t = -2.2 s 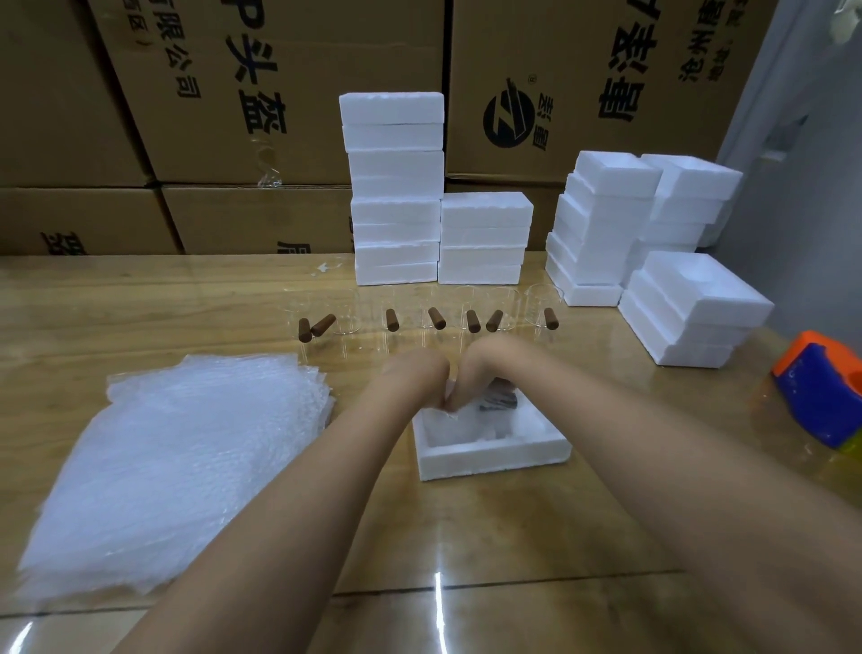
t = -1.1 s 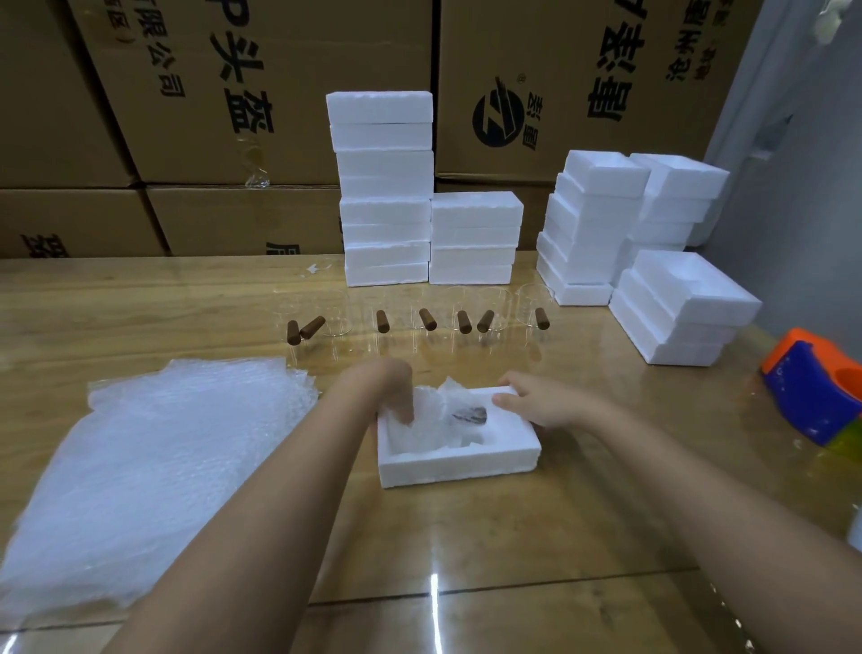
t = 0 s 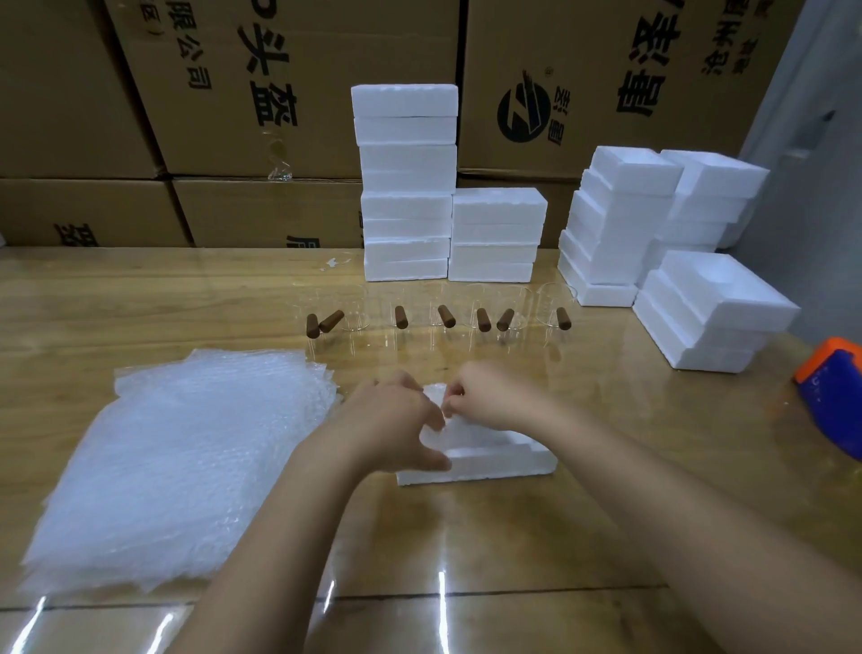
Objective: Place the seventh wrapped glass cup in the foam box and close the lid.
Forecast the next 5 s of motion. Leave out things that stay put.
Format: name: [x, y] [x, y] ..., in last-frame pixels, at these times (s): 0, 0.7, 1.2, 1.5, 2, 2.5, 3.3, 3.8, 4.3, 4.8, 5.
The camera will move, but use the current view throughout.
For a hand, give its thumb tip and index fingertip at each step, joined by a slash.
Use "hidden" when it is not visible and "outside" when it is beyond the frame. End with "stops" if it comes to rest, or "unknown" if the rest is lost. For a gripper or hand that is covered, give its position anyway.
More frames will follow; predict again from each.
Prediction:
white foam box base: [480, 452] [481, 443] [476, 458] [476, 458] [476, 458] [476, 458] [477, 471] [480, 473] [473, 417] [489, 346] [515, 289]
white foam box lid: [727, 290] [714, 284] [641, 251] [505, 330] [477, 400] [480, 400] [478, 404] [478, 405] [473, 358] [486, 306] [518, 250]
left hand: [453, 457]/[449, 425] [443, 423]/[447, 402] [352, 359]/[363, 364] [365, 340]/[375, 346] [410, 384]/[388, 405] [416, 377]/[384, 402] [415, 378]/[407, 395] [413, 381]/[411, 403] [405, 335]/[403, 348] [417, 292]/[414, 307] [419, 303]/[437, 311]
right hand: [445, 399]/[443, 416] [745, 332]/[745, 288] [677, 290]/[705, 245] [578, 333]/[562, 324] [524, 374]/[520, 375] [521, 369]/[523, 375] [518, 376]/[514, 389] [520, 376]/[522, 394] [540, 363]/[527, 350] [548, 314]/[542, 315] [576, 258]/[573, 264]

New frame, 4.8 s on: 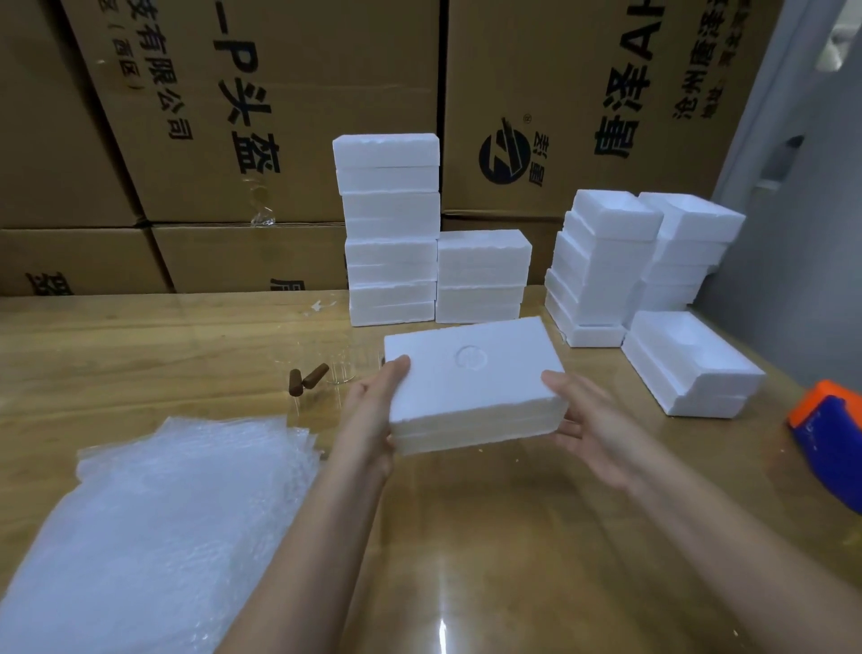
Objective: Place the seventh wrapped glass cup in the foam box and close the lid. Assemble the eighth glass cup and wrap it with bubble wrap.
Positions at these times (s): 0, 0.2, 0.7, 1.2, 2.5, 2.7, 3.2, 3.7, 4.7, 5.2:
white foam box base: [478, 433] [504, 360] [515, 231] [487, 230] [477, 233] [475, 234] [487, 233] stops
white foam box lid: [474, 372] [506, 310] [523, 200] [493, 203] [481, 205] [480, 206] [489, 204] stops
glass cup with wooden handle: [545, 350] [545, 350] [545, 350] [545, 350] [545, 350] [545, 350] [545, 350] [548, 353] [559, 383] [422, 433]
left hand: [403, 356]/[400, 367] [405, 366]/[424, 373] [501, 454]/[500, 460] [499, 454]/[487, 466] [501, 454]/[489, 453] [499, 454]/[488, 457] [499, 454]/[487, 456] [477, 449]/[475, 465] [455, 442]/[462, 456] [404, 407]/[418, 413]
right hand: [539, 377]/[532, 375] [563, 315]/[561, 319] [554, 195]/[565, 209] [523, 198]/[531, 209] [489, 203]/[487, 198] [487, 213]/[488, 198] [511, 215]/[491, 181] [555, 356]/[554, 341] [575, 395]/[566, 390] [435, 490]/[425, 478]

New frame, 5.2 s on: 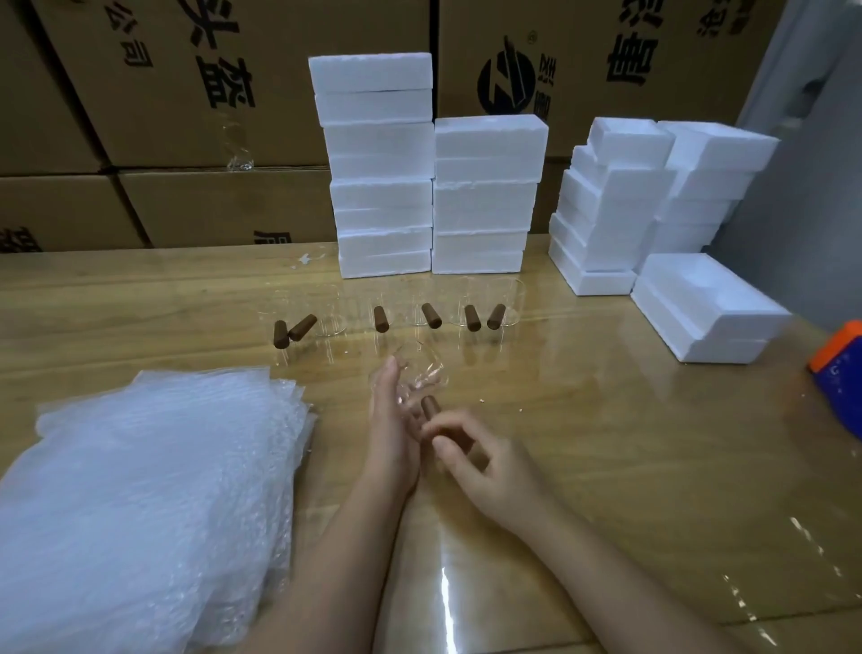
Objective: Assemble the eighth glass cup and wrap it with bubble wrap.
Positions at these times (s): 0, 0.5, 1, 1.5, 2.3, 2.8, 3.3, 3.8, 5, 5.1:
glass cup with wooden handle: [418, 382] [463, 406] [475, 407] [460, 418] [453, 402] [411, 398] [385, 400] [454, 397] [449, 426] [458, 422]
left hand: [397, 353]/[413, 361] [452, 370]/[486, 394] [493, 412]/[461, 365] [455, 382]/[476, 403] [433, 371]/[452, 383] [384, 370]/[420, 365] [357, 375]/[396, 371] [479, 402]/[462, 375] [433, 378]/[467, 426] [439, 380]/[476, 416]
right hand: [433, 439]/[421, 426] [464, 386]/[449, 363] [484, 370]/[472, 371] [477, 382]/[464, 386] [474, 380]/[451, 350] [445, 390]/[425, 375] [403, 433]/[408, 371] [470, 371]/[447, 362] [448, 399]/[438, 396] [457, 394]/[446, 394]

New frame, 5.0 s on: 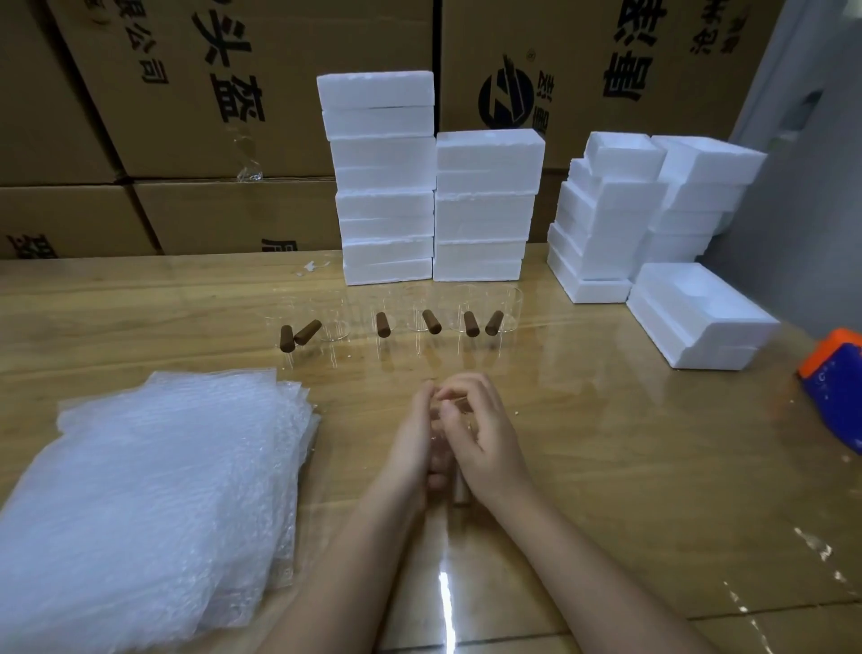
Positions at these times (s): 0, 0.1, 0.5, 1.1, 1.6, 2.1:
glass cup with wooden handle: [446, 425] [454, 422] [473, 417] [549, 388] [553, 380] [531, 390]
bubble wrap sheet: hidden hidden hidden [258, 353] [383, 429] [381, 431]
left hand: [432, 380]/[464, 426] [438, 382]/[472, 417] [444, 390]/[409, 396] [257, 385]/[300, 367] [465, 472]/[437, 466] [445, 436]/[434, 446]
right hand: [445, 400]/[436, 397] [454, 395]/[444, 396] [490, 384]/[471, 388] [576, 364]/[541, 368] [580, 353]/[542, 367] [552, 358]/[515, 370]

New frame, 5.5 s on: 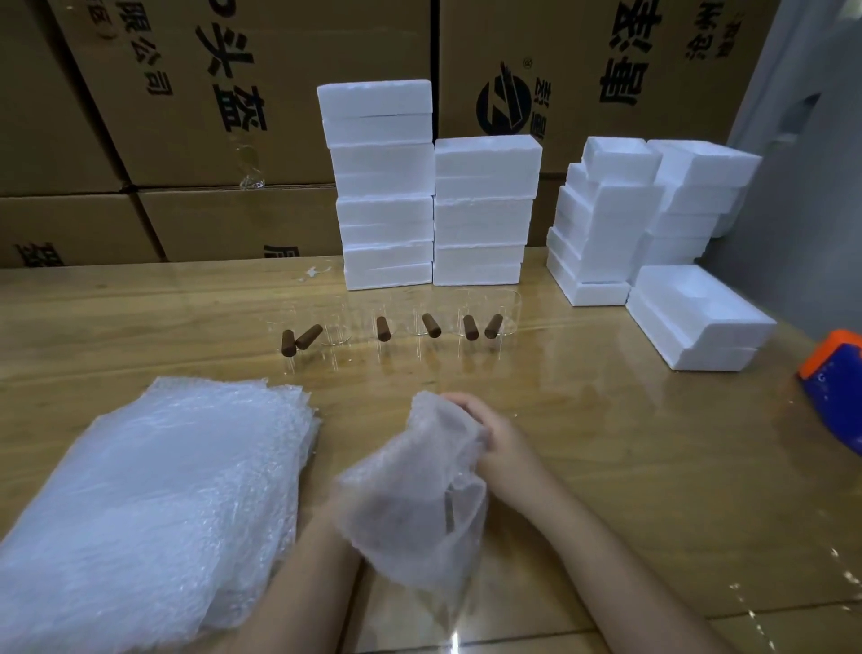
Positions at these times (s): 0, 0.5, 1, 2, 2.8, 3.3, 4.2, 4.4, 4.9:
glass cup with wooden handle: [451, 442] [458, 434] [448, 431] [461, 432] [442, 425] [442, 425] [457, 410] [457, 420] [445, 435]
bubble wrap sheet: [418, 496] [445, 477] [445, 469] [459, 436] [442, 428] [442, 427] [456, 412] [457, 422] [445, 437]
right hand: [446, 442]/[427, 407] [458, 431]/[459, 394] [443, 437]/[450, 411] [482, 431]/[481, 401] [458, 434]/[450, 384] [461, 437]/[456, 399] [465, 436]/[462, 378] [464, 445]/[455, 385] [449, 444]/[448, 411]

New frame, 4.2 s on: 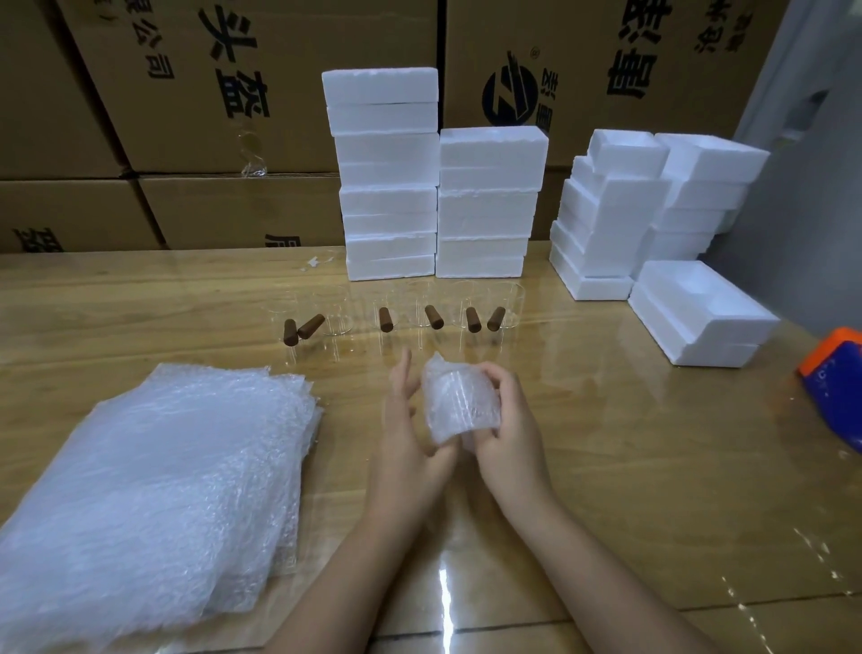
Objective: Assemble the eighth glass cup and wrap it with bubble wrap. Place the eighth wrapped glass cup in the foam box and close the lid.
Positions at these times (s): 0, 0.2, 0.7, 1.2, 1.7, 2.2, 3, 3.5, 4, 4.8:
glass cup with wooden handle: [461, 401] [460, 411] [446, 426] [458, 466] [429, 433] [384, 388] [474, 394] [453, 419] [468, 417] [468, 417]
bubble wrap sheet: [459, 402] [460, 413] [446, 429] [458, 469] [441, 432] [396, 384] [475, 394] [453, 419] [472, 417] [472, 417]
white foam box base: [704, 303] [704, 303] [704, 303] [704, 303] [696, 300] [537, 366] [499, 447] [495, 453] [499, 448] [509, 445]
white foam box lid: [691, 344] [691, 344] [691, 344] [691, 344] [691, 344] [691, 344] [691, 344] [691, 344] [691, 344] [656, 309]
left hand: [459, 433]/[421, 353] [441, 443]/[428, 362] [433, 430]/[430, 399] [497, 475]/[477, 414] [464, 438]/[440, 409] [406, 374]/[388, 347] [450, 337]/[419, 304] [406, 406]/[426, 392] [408, 409]/[423, 388] [450, 397]/[463, 366]
right hand: [468, 426]/[466, 368] [466, 435]/[458, 376] [451, 434]/[450, 402] [442, 453]/[457, 472] [690, 310]/[703, 333] [599, 402]/[593, 396] [513, 345]/[514, 379] [487, 374]/[496, 407] [572, 322]/[580, 343] [688, 363]/[693, 326]

